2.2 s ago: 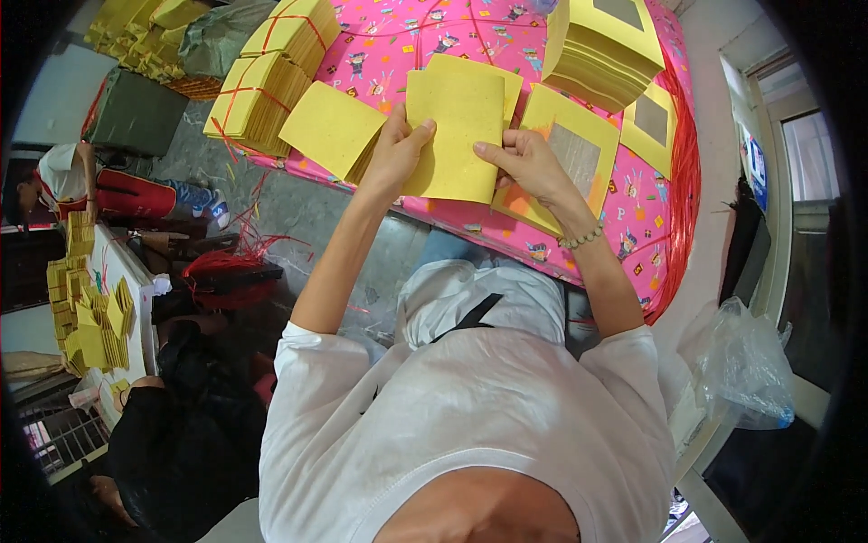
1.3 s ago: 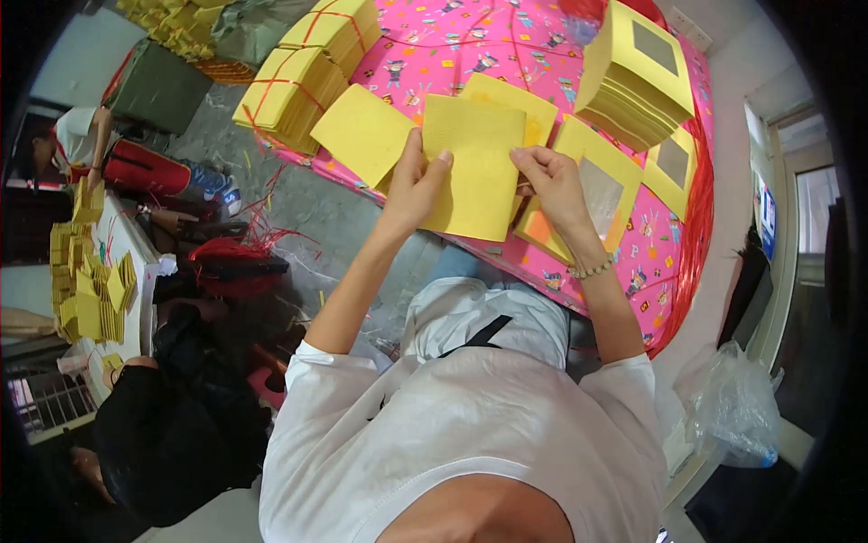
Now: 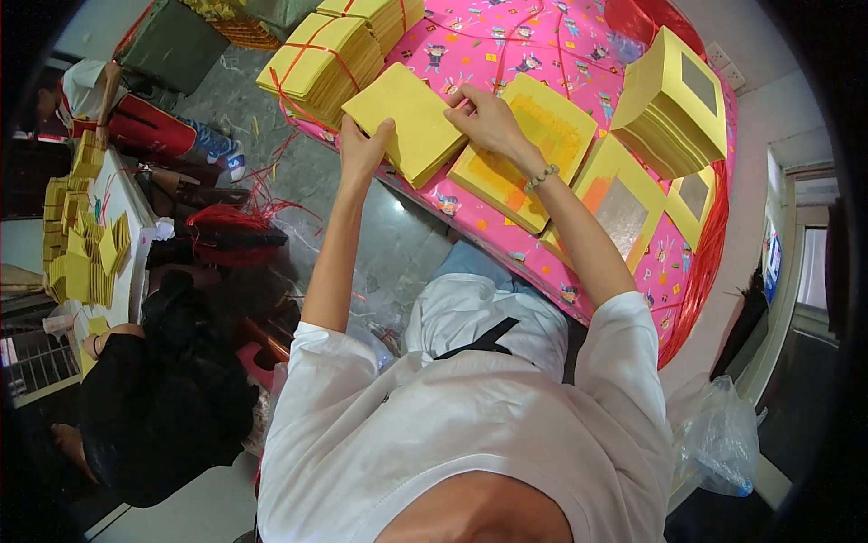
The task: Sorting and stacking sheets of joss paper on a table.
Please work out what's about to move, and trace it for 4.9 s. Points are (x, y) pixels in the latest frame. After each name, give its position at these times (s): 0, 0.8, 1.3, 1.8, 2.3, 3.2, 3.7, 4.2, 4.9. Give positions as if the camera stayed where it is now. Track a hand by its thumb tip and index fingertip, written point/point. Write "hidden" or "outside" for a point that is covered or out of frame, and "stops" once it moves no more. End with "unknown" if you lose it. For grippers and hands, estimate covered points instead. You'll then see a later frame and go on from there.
yellow joss paper sheaf with gold foil: (403, 118) (408, 119) (423, 128) stops
yellow joss paper sheaf with gold foil: (526, 147) (526, 147) (526, 147) (526, 147) (531, 147) (537, 143) (570, 146) (551, 170) (544, 175)
left hand: (390, 120)/(370, 110) (393, 122)/(348, 95) (398, 130)/(416, 91) (397, 112)/(401, 83) (488, 201)/(502, 182) (498, 193)/(512, 173) (504, 172)/(512, 162) (525, 159)/(515, 118) (534, 154)/(540, 153)
right hand: (449, 114)/(454, 108) (451, 122)/(461, 114) (516, 140)/(519, 132) (526, 221)/(537, 199) (529, 210)/(537, 209) (534, 199)/(540, 200) (552, 191)/(588, 145) (550, 193)/(561, 158) (561, 175)/(554, 162)

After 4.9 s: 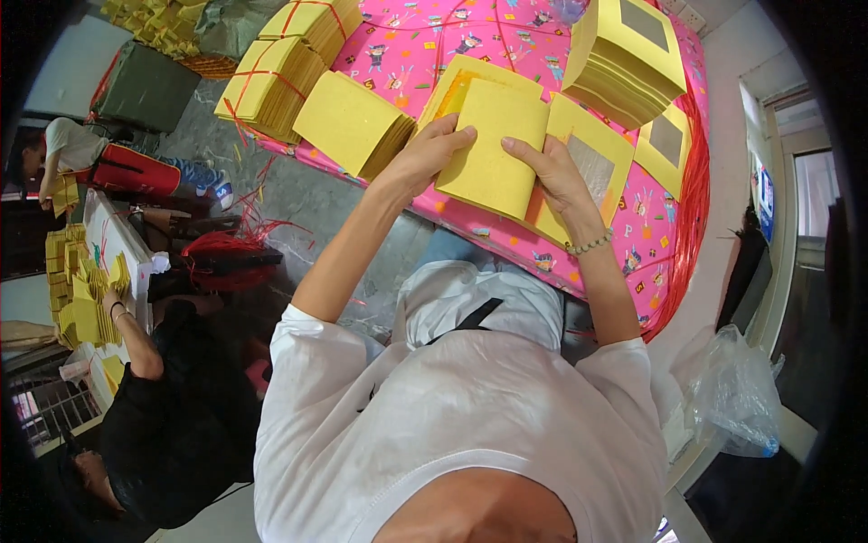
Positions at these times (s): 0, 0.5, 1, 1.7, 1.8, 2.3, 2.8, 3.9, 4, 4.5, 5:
yellow joss paper sheaf with gold foil: (494, 147) (494, 145) (496, 145) (508, 152) (508, 152) (482, 163) (472, 164) (358, 108) (331, 106) (341, 117) (341, 117)
left hand: (475, 127)/(485, 126) (477, 128)/(485, 126) (481, 131)/(487, 122) (483, 145)/(482, 122) (482, 145)/(481, 122) (462, 149)/(459, 123) (450, 150)/(447, 119) (340, 116)/(337, 105) (320, 109)/(315, 101) (333, 121)/(319, 121) (342, 125)/(310, 118)
right hand: (506, 142)/(501, 132) (507, 143)/(502, 130) (507, 145)/(503, 129) (525, 147)/(519, 129) (529, 140)/(517, 132) (516, 152)/(503, 149) (497, 168)/(490, 160) (429, 119)/(429, 115) (403, 102)/(408, 96) (392, 107)/(401, 102) (396, 110)/(404, 100)

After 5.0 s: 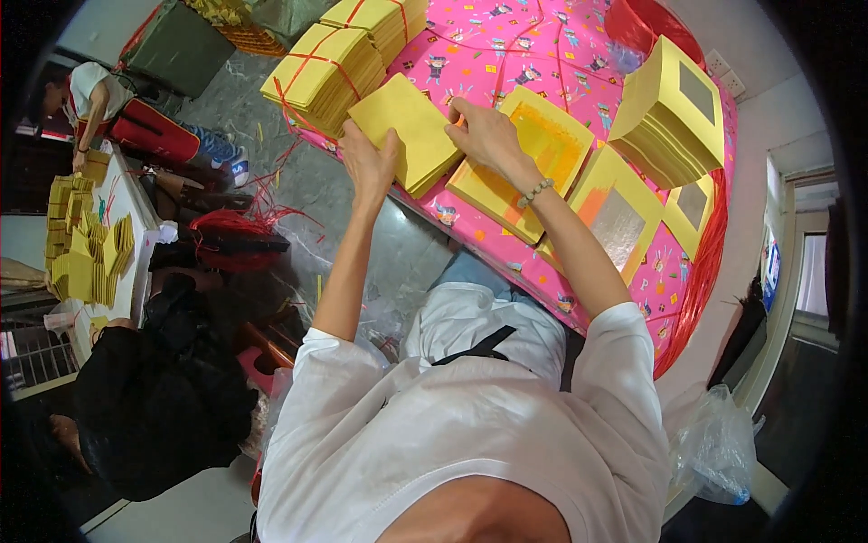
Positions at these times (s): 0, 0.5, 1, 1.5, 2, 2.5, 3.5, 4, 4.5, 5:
yellow joss paper sheaf with gold foil: (404, 128) (413, 130) (419, 139) stops
yellow joss paper sheaf with gold foil: (526, 159) (526, 159) (526, 159) (526, 159) (526, 159) (526, 159) (534, 164) (537, 161) (573, 160) (554, 191)
left hand: (391, 131)/(359, 117) (409, 122)/(412, 91) (425, 122)/(416, 92) (414, 113)/(402, 83) (432, 179)/(413, 119) (437, 178)/(425, 119) (482, 208)/(491, 193) (496, 205)/(507, 187) (505, 180)/(514, 170) (518, 171)/(506, 142)
right hand: (450, 129)/(459, 120) (449, 131)/(459, 122) (483, 135)/(489, 125) (504, 150)/(509, 139) (458, 140)/(461, 120) (528, 201)/(532, 182) (529, 220)/(539, 225) (536, 212)/(541, 214) (556, 197)/(585, 157) (551, 208)/(555, 175)

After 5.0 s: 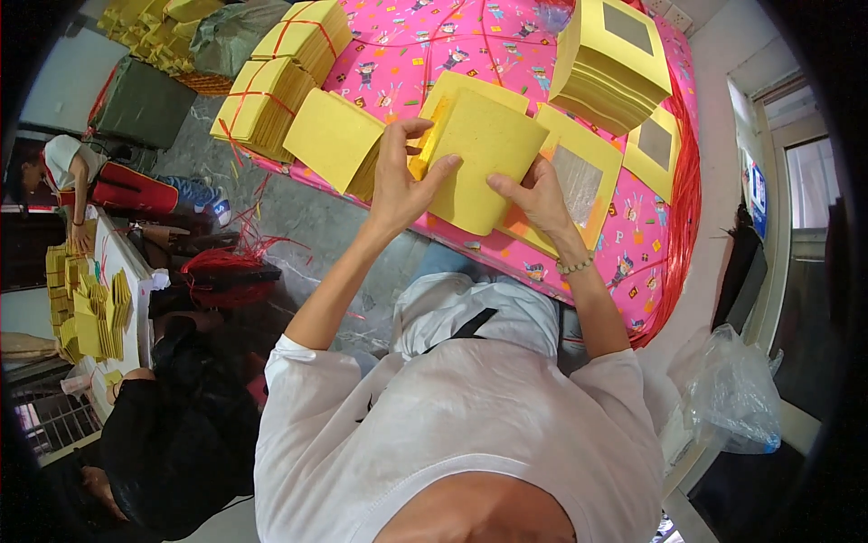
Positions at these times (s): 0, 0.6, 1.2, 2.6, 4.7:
yellow joss paper sheaf with gold foil: (484, 160) (482, 160) (486, 158) (476, 175) (325, 137)
left hand: (447, 150)/(430, 126) (463, 141)/(473, 137) (472, 147)/(476, 133) (458, 167)/(453, 130) (317, 141)/(304, 134)
right hand: (490, 178)/(492, 146) (502, 153)/(496, 142) (499, 161)/(499, 136) (515, 135)/(504, 130) (364, 122)/(375, 116)

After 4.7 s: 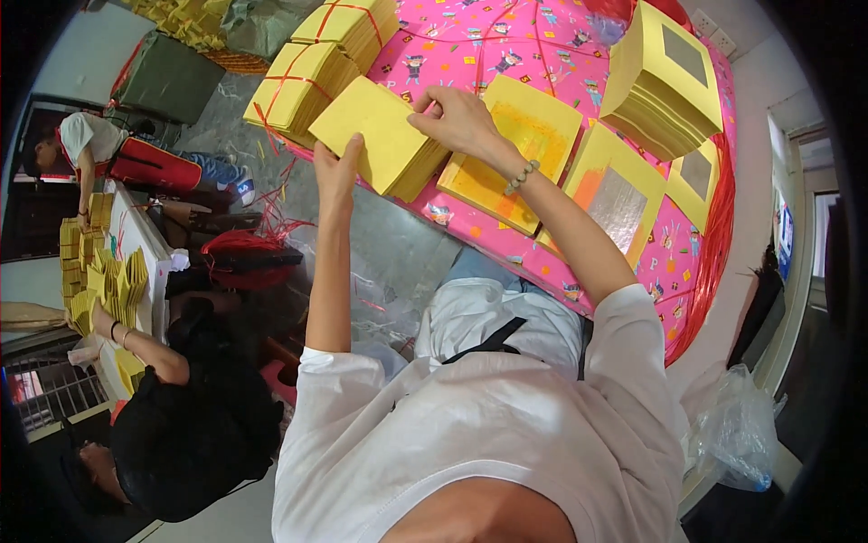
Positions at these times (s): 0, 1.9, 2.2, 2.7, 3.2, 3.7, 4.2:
left hand: (360, 134)/(345, 125) (369, 146)/(338, 138) (372, 139)/(343, 131) (351, 146)/(332, 133) (340, 164)/(330, 152) (435, 211)/(430, 193) (479, 209)/(483, 181)
right hand: (413, 119)/(424, 114) (398, 123)/(402, 130) (404, 108)/(410, 97) (515, 226)/(525, 200) (518, 220)/(529, 212) (521, 204)/(532, 209) (521, 203)/(532, 205)

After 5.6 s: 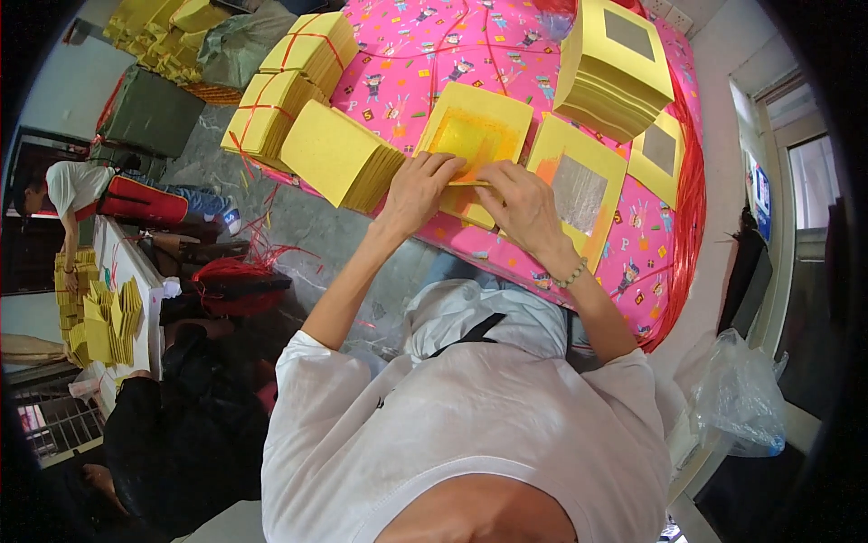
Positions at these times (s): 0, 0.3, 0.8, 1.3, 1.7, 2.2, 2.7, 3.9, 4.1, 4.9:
yellow joss paper sheaf with gold foil: (473, 138) (500, 122) (481, 150) (483, 155) (484, 158) (482, 157) (494, 164) (480, 156) (480, 157) (474, 186)
left hand: (447, 185)/(459, 160) (436, 168)/(446, 146) (458, 173)/(440, 138) (471, 171)/(460, 138) (476, 153)/(474, 141) (468, 141)/(466, 136) (479, 163)/(467, 135) (467, 143)/(463, 130) (467, 143)/(461, 129) (463, 173)/(453, 146)
right hand: (484, 193)/(487, 174) (496, 170)/(543, 122) (484, 189)/(494, 141) (489, 184)/(494, 153) (500, 162)/(492, 147) (498, 160)/(494, 143) (506, 167)/(506, 143) (491, 139)/(484, 140) (491, 138)/(484, 140) (510, 141)/(507, 143)

